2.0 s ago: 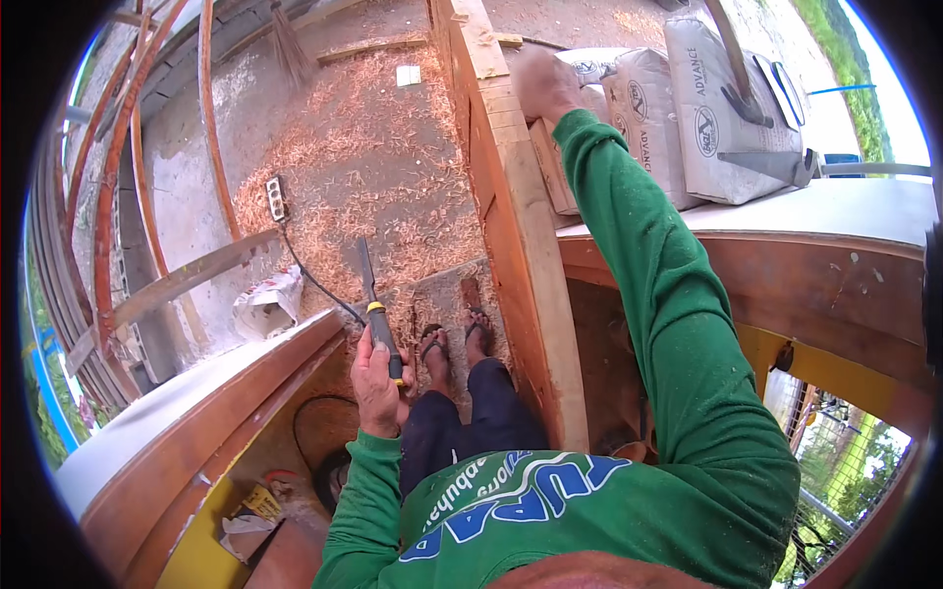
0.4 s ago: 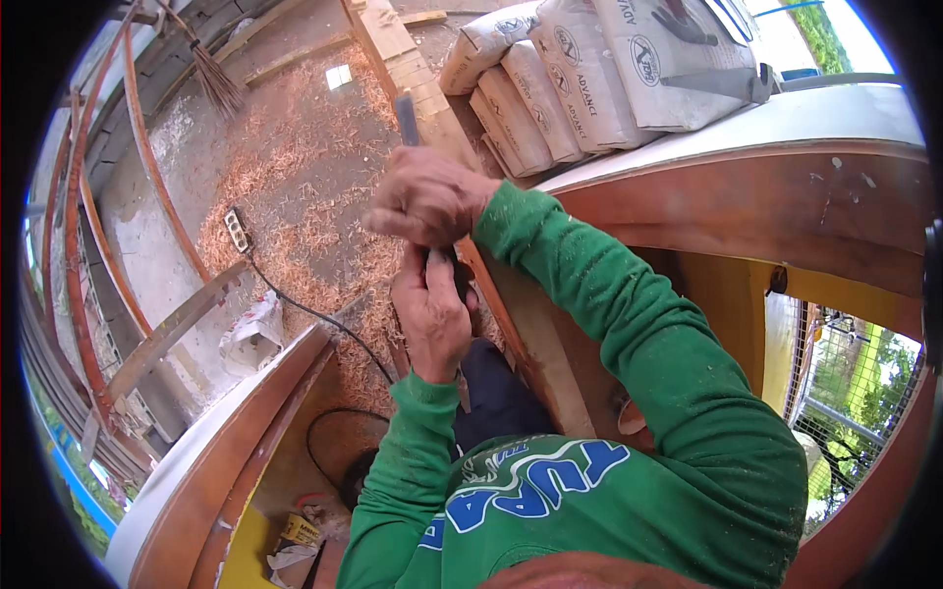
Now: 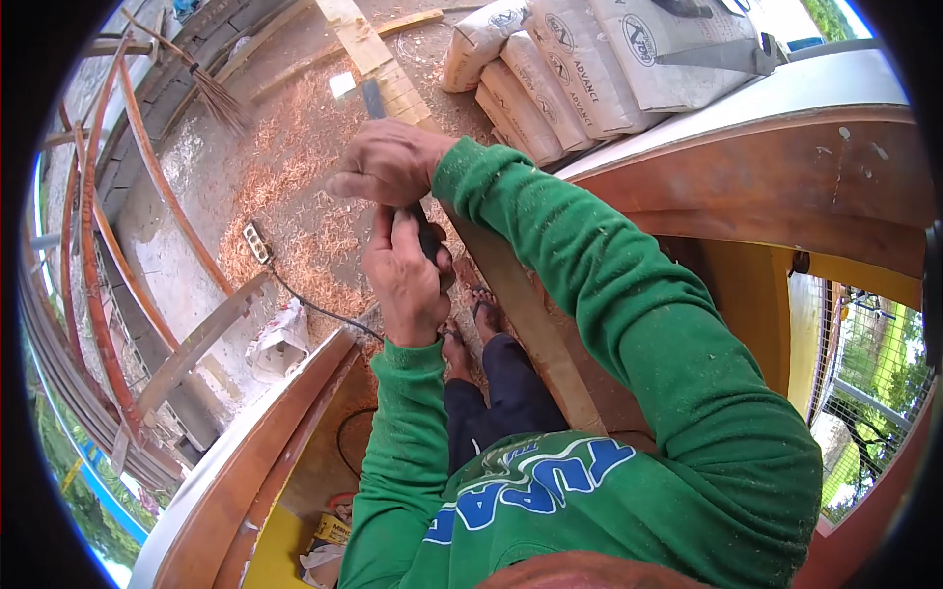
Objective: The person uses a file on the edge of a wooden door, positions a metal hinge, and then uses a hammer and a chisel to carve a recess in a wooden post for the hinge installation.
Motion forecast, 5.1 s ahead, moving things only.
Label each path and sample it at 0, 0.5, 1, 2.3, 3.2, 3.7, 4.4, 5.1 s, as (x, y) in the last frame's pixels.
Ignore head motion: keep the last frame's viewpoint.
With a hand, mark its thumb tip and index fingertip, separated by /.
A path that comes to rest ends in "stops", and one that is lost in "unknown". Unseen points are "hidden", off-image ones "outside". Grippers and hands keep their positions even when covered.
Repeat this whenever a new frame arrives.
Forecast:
chisel with black and yellow handle: (396, 169) (388, 164) (356, 220) (313, 335) (366, 330) (284, 407) (254, 246) (228, 163)
wooden panel door: (427, 140) (427, 140) (452, 174) (415, 123) (528, 310) (451, 206) (486, 158) (474, 141)
left hand: (417, 221)/(423, 199) (393, 213)/(401, 200) (334, 272)/(335, 240) (329, 359)/(326, 346) (358, 354)/(353, 367) (331, 432)/(318, 430) (271, 284)/(261, 284) (224, 186)/(227, 176)
right hand: (337, 194)/(383, 186) (340, 190)/(363, 180) (459, 224)/(483, 147) (402, 110)/(381, 64) (552, 368)/(573, 349) (555, 359)/(587, 327) (603, 340)/(634, 306) (590, 308)/(653, 311)

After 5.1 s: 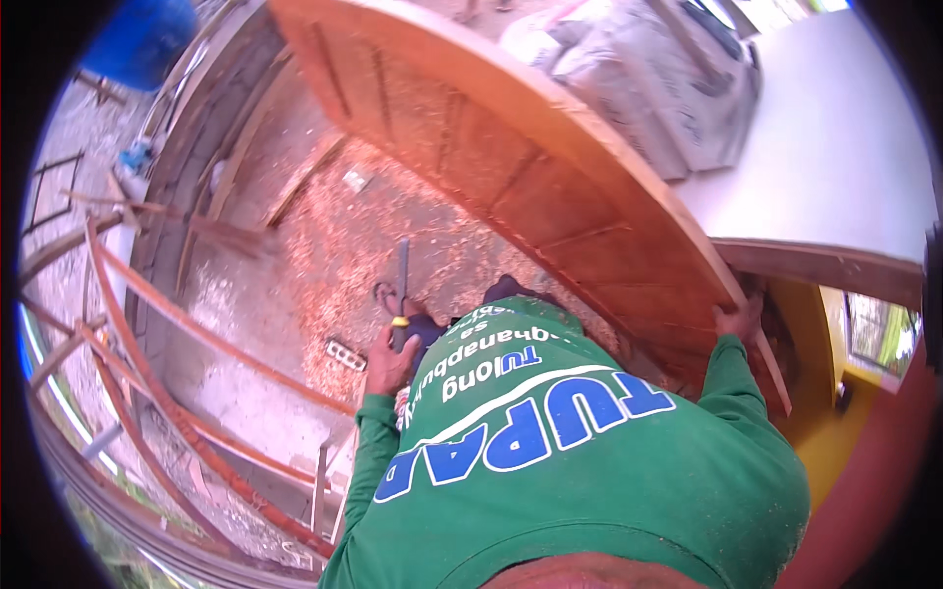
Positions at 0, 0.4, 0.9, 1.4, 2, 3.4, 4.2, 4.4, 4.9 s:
chisel with black and yellow handle: (401, 315) (278, 303) (335, 307) (335, 327) (284, 273) (523, 250) (568, 184) (585, 173) (632, 183)
brass door hinge: (357, 180) (357, 180) (357, 180) (361, 183) (318, 173) (538, 312) (576, 260) (603, 255) (655, 213)
wooden panel door: (545, 199) (643, 206) stops
left hand: (418, 339)/(404, 327) (299, 303)/(298, 309) (344, 295)/(344, 309) (346, 319)/(337, 325) (297, 268)/(298, 271) (542, 283)/(533, 279) (579, 224)/(574, 221) (606, 213)/(600, 208) (663, 209)/(656, 198)
right hand: (714, 305)/(745, 293) (434, 219)/(438, 201) (363, 174)/(361, 166) (360, 177)/(356, 167) (314, 165)/(318, 160) (552, 333)/(543, 308) (596, 281)/(588, 257) (622, 278)/(616, 252) (662, 245)/(679, 223)

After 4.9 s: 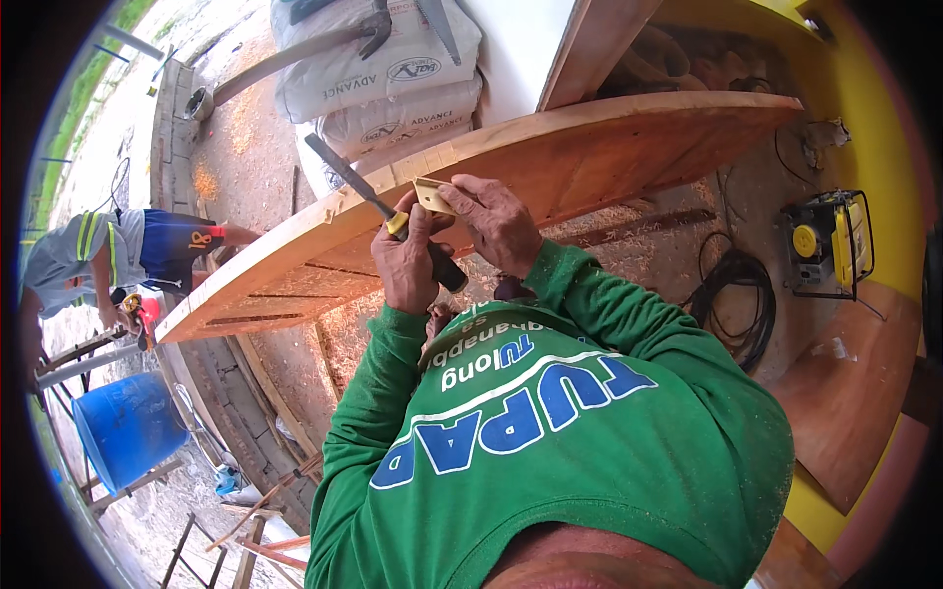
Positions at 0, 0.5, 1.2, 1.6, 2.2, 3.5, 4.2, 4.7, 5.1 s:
chisel with black and yellow handle: (390, 218) (382, 199) (359, 176) (395, 152) (395, 149) (336, 217) (362, 316) (364, 330) (376, 329)
brass door hinge: (436, 196) (428, 179) (422, 176) (431, 166) (428, 167) (415, 175) (419, 177) (428, 182) (363, 10)
left hand: (424, 201)/(424, 187) (416, 194)/(411, 182) (382, 173)/(367, 171) (403, 167)/(392, 160) (402, 167)/(391, 159) (357, 221)/(344, 212) (377, 315)/(371, 311) (382, 329)/(378, 328) (394, 329)/(388, 330)
right hand: (467, 206)/(449, 183) (451, 190)/(434, 160) (450, 169)/(440, 143) (459, 168)/(444, 135) (450, 172)/(445, 134) (441, 175)/(426, 158) (446, 187)/(430, 164) (458, 169)/(445, 158) (402, 4)/outside

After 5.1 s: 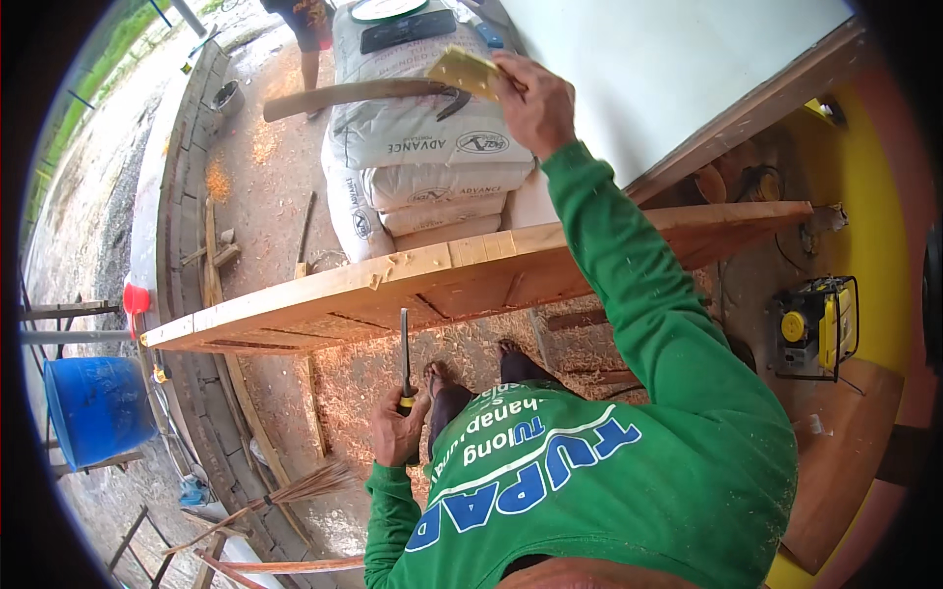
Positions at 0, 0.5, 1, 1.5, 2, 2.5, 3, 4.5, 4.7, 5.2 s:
chisel with black and yellow handle: (407, 392) (404, 422) (455, 413) (449, 418) (484, 392) (583, 382) (539, 305) (555, 305) stops
brass door hinge: (466, 72) hidden hidden hidden hidden hidden (415, 63) stops
wooden panel door: (464, 283) (464, 283) (464, 283) (464, 283) (495, 286) (513, 286) (504, 272) (585, 274) stops
left hand: (425, 395)/(417, 394) (420, 418)/(416, 419) (465, 411)/(466, 413) (467, 414)/(463, 414) (500, 405)/(500, 396) (602, 389)/(597, 378) (565, 307)/(564, 301) (577, 309)/(573, 302) (575, 312)/(574, 300) (584, 312)/(583, 300)
right hand: (500, 77)/(500, 64) (448, 39)/(457, 21) (439, 57)/(444, 43) (497, 258)/(474, 219) (539, 261)/(514, 220) (542, 267)/(539, 230) (525, 268)/(509, 240) (568, 335)/(559, 320) (570, 337)/(563, 320) (577, 338)/(572, 323)

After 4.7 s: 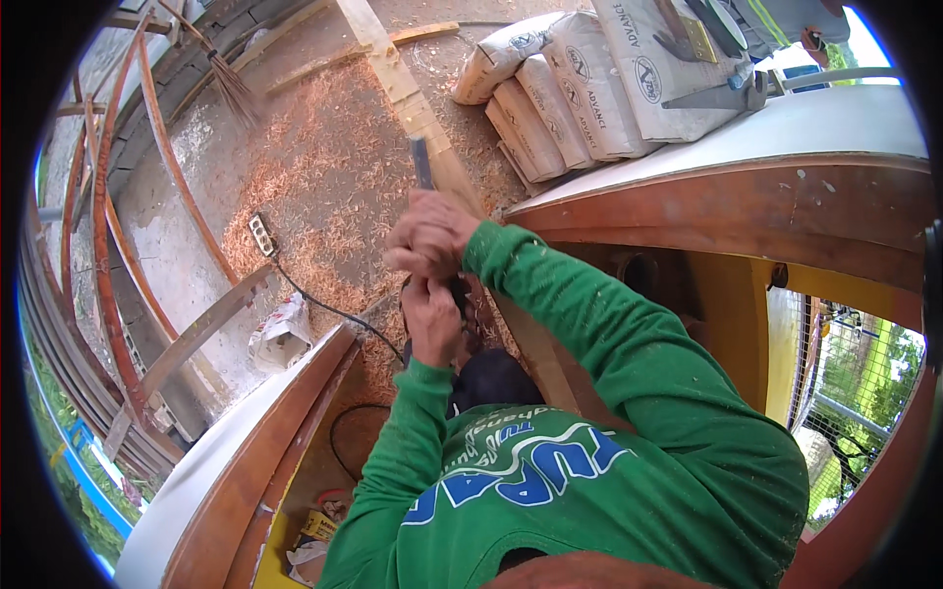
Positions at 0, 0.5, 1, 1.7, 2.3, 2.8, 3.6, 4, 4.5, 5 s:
chisel with black and yellow handle: (433, 221) (431, 229) (423, 220) (414, 203) (412, 223) (402, 199) (417, 239) (404, 210) (386, 219) (391, 252)
left hand: (429, 254)/(447, 252) (431, 266)/(449, 263) (452, 282)/(444, 260) (437, 257)/(443, 250) (424, 260)/(438, 256) (438, 263)/(430, 245) (424, 277)/(443, 272) (424, 278)/(429, 268) (424, 282)/(419, 257) (421, 305)/(414, 283)
right hand: (389, 248)/(415, 239) (391, 259)/(414, 253) (380, 241)/(401, 233) (366, 235)/(390, 226) (368, 242)/(395, 233) (355, 216)/(382, 206) (375, 264)/(403, 251) (360, 246)/(387, 239) (350, 255)/(376, 245) (348, 277)/(370, 263)

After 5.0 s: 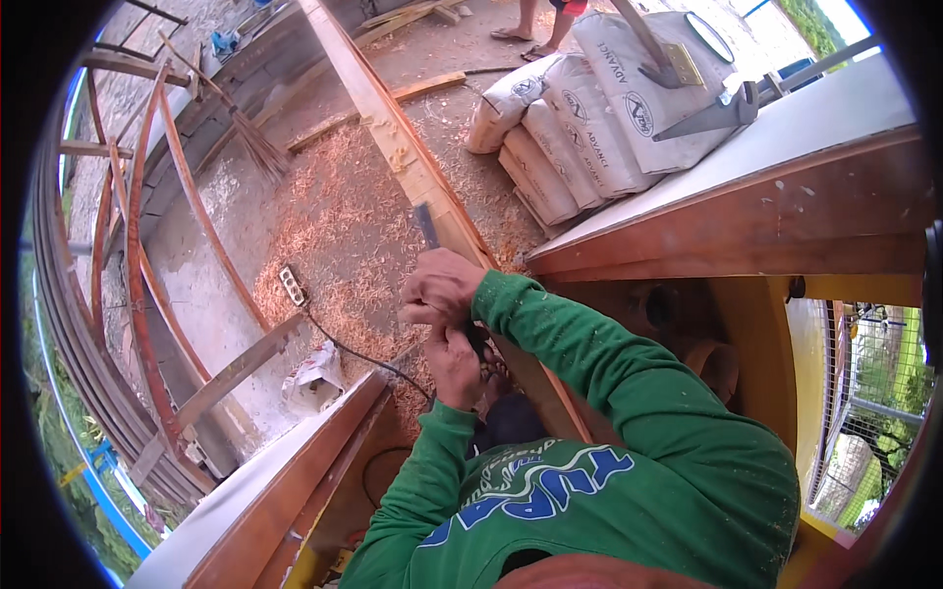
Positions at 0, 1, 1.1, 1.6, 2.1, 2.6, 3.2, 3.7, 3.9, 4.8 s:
chisel with black and yellow handle: (443, 274) (420, 237) (420, 244) (424, 273) (414, 245) (419, 244) (423, 241) (441, 300) (437, 297) (448, 281)
left hand: (473, 321)/(464, 304) (442, 271)/(452, 267) (441, 284)/(453, 280) (439, 309)/(455, 304) (438, 293)/(450, 282) (456, 294)/(452, 282) (446, 283)/(458, 280) (452, 333)/(461, 329) (445, 335)/(461, 334) (457, 320)/(471, 311)
right hand: (405, 297)/(424, 285) (391, 273)/(417, 258) (392, 284)/(418, 269) (390, 306)/(412, 296) (383, 291)/(408, 278) (383, 273)/(407, 260) (389, 278)/(416, 264) (405, 330)/(428, 317) (401, 325)/(424, 315) (407, 312)/(431, 300)

